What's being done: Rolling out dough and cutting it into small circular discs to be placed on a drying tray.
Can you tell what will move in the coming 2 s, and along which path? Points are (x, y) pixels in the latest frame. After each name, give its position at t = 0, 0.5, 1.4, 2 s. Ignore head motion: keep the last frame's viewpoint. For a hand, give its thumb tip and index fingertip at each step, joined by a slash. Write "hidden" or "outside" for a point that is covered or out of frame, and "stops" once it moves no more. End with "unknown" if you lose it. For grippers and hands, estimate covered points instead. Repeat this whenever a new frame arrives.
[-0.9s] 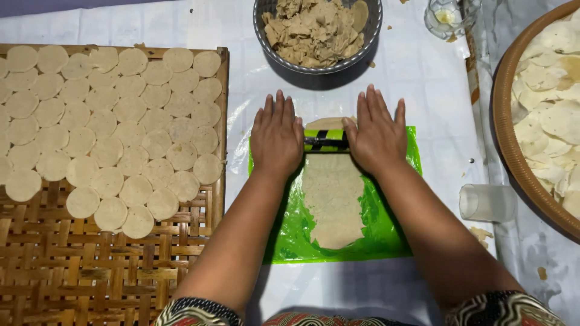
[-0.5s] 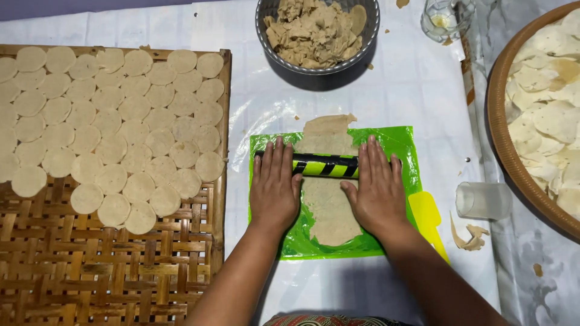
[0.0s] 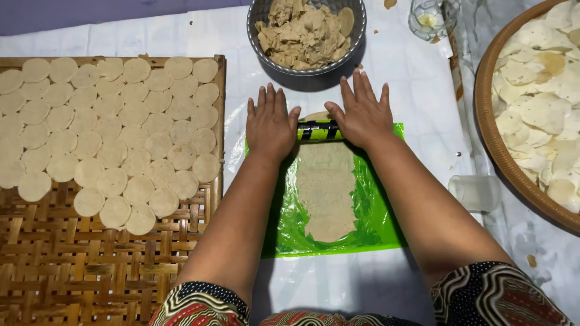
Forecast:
green and black striped rolling pin: (320, 131) (324, 174) (328, 226) (335, 262)
left hand: (300, 107)/(280, 92) (289, 175)/(295, 158) (300, 212)/(299, 185) (289, 276)/(301, 254)
right hand: (326, 101)/(344, 80) (351, 185)/(350, 154) (347, 203)/(358, 177) (385, 268)/(379, 238)

